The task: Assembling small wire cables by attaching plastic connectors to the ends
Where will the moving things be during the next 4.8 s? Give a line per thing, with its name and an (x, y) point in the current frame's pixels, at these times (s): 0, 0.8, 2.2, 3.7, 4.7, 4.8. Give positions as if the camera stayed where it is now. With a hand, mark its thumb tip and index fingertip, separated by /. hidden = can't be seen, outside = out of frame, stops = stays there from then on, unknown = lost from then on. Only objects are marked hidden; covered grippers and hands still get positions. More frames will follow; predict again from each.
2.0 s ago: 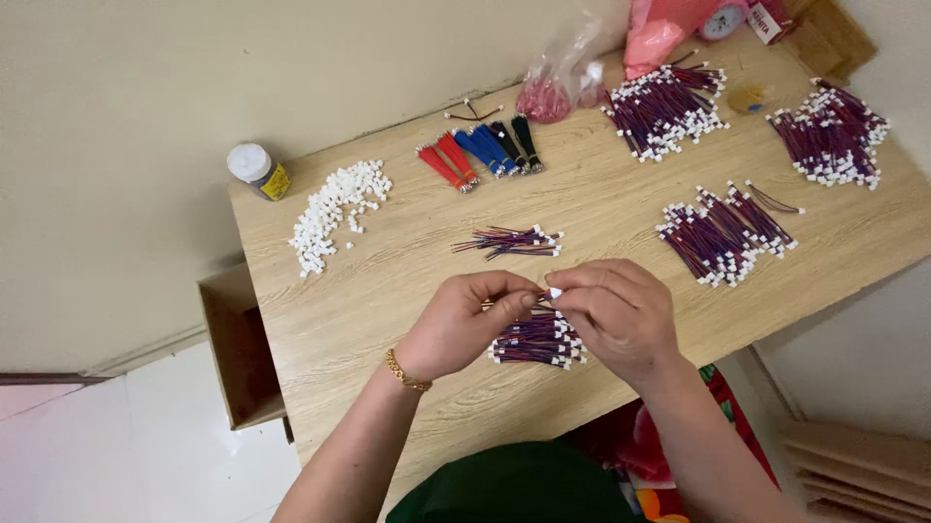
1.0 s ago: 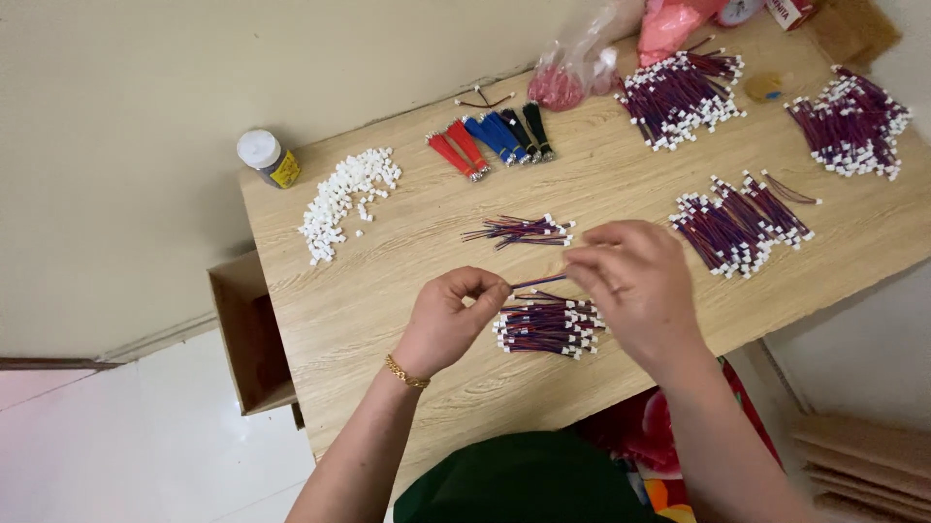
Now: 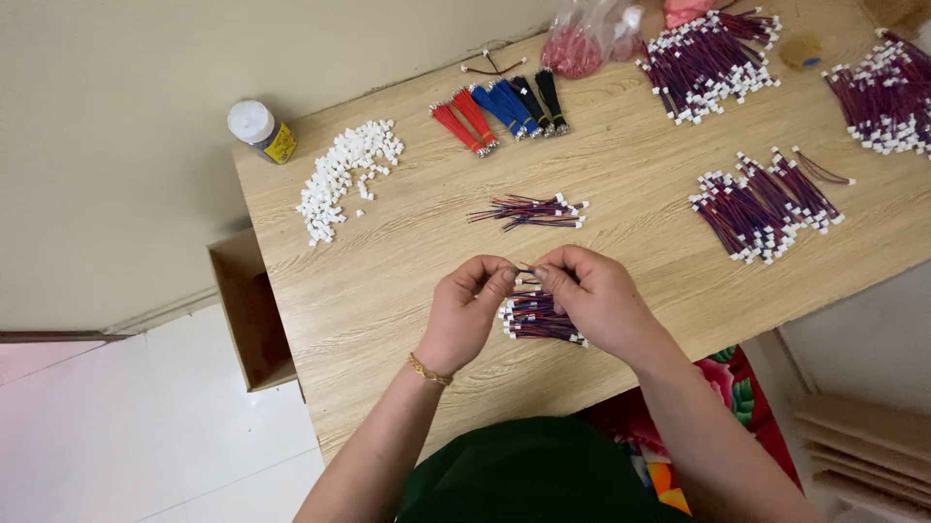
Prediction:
red, blue and black wire cable: (529, 270) (530, 284) (544, 289) stops
small white plastic connector: hidden (485, 266) (526, 284) stops
left hand: (512, 272)/(516, 273) (482, 274)/(476, 265) (520, 286)/(524, 273) (523, 286)/(529, 275) stops
right hand: (543, 271)/(537, 279) (526, 288)/(529, 287) (550, 295)/(554, 299) (555, 297)/(561, 300) (552, 291)/(553, 299) (553, 294)/(554, 298)

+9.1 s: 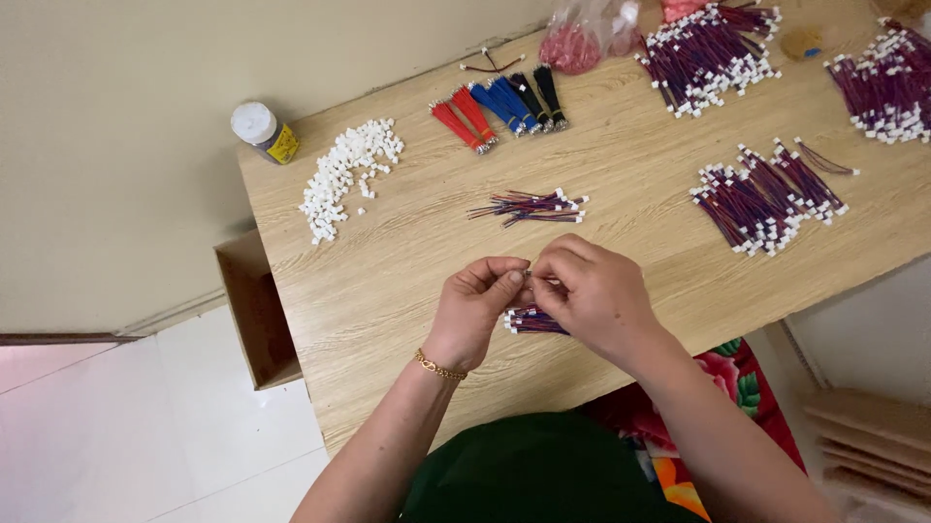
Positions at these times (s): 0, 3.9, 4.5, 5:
handful of white connectors: hidden outside (440, 272) (444, 264)
left hand: (521, 273)/(525, 265) (442, 298)/(447, 294) (472, 306)/(421, 249) (476, 299)/(419, 246)
right hand: (534, 279)/(541, 283) outside (434, 268)/(431, 261) (445, 244)/(440, 241)

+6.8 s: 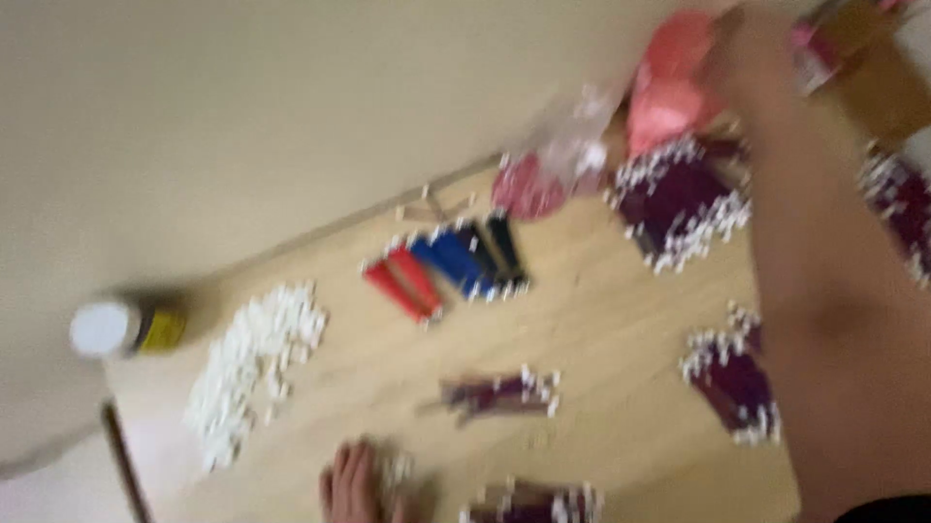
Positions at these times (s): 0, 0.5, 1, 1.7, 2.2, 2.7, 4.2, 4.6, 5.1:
red, blue and black wire cable: hidden (502, 406) (496, 404) outside outside outside outside outside outside
small white plastic connector: hidden hidden hidden hidden hidden hidden hidden (361, 480) outside
left hand: (400, 489)/(368, 448) (352, 520)/(343, 489) outside outside outside outside outside (358, 487)/(361, 480) outside
right hand: (709, 68)/(726, 65) (543, 405)/(546, 396) (527, 403)/(533, 388) outside outside outside outside outside outside

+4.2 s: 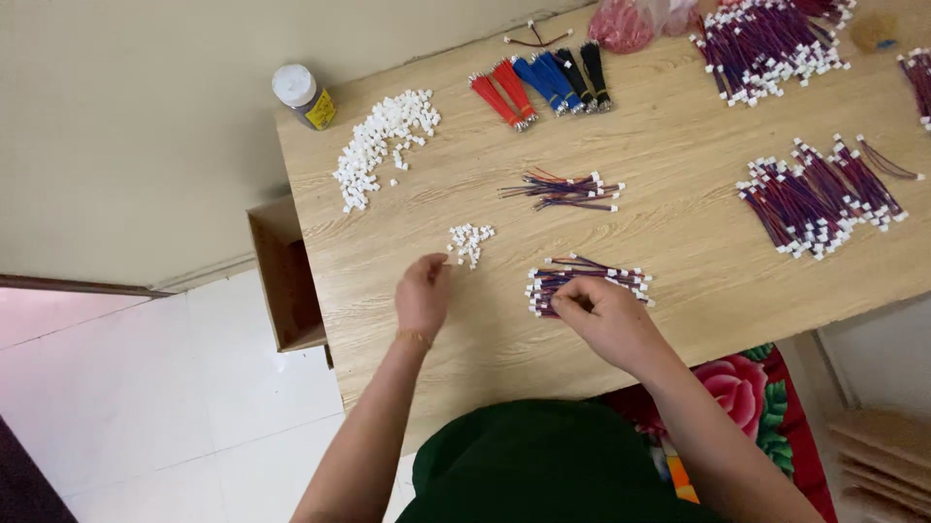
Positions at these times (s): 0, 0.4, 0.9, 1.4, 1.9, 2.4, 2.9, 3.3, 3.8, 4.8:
red, blue and black wire cable: (556, 301) (565, 287) (563, 275) (568, 276) (569, 276) (571, 274) (570, 274) (569, 274) (571, 280) (571, 284)
small white plastic connector: hidden (454, 250) (533, 262) (556, 274) (558, 274) (559, 273) (551, 272) (548, 272) (555, 277) (560, 284)
left hand: (446, 268)/(445, 260) (452, 254)/(454, 250) (524, 256)/(530, 243) (555, 276)/(557, 272) (553, 273)/(555, 273) (552, 273)/(555, 271) (546, 274)/(556, 258) (541, 274)/(553, 260) (548, 280)/(561, 266) (555, 282)/(564, 272)
right hand: (558, 306)/(556, 306) (569, 293)/(564, 294) (569, 282)/(569, 281) (575, 279)/(575, 278) (579, 280)/(577, 278) (579, 284)/(575, 284) (582, 285)/(581, 286) stops

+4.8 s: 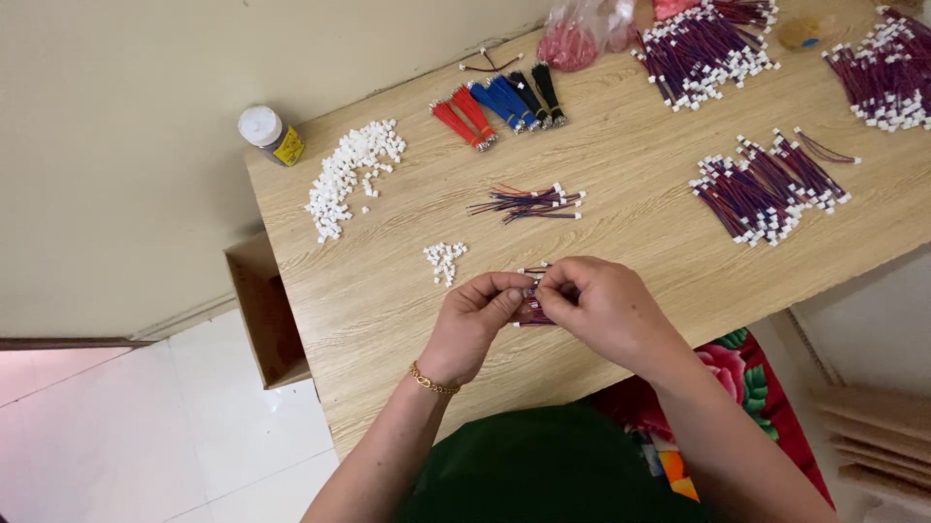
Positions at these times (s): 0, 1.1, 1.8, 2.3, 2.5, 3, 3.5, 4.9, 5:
red, blue and black wire cable: (537, 291) (539, 284) (538, 286) (538, 283) (537, 280) (559, 279) (558, 270) hidden hidden
red, blue and black wire cable: hidden (542, 213) (542, 213) (542, 213) (542, 213) (543, 215) (548, 218) (534, 274) (532, 272)
left hand: (522, 291)/(530, 280) (519, 280)/(528, 274) (519, 284)/(527, 277) (520, 286)/(527, 277) (525, 285)/(530, 278) (511, 304)/(512, 291) (504, 290)/(507, 276) (527, 277)/(532, 278) (524, 277)/(528, 273)
right hand: (540, 295)/(545, 297) (540, 291)/(544, 289) (544, 291)/(553, 295) (538, 287)/(551, 293) (537, 287)/(547, 289) (581, 229)/(587, 221) (576, 234)/(582, 229) (543, 276)/(539, 276) (542, 274)/(538, 272)

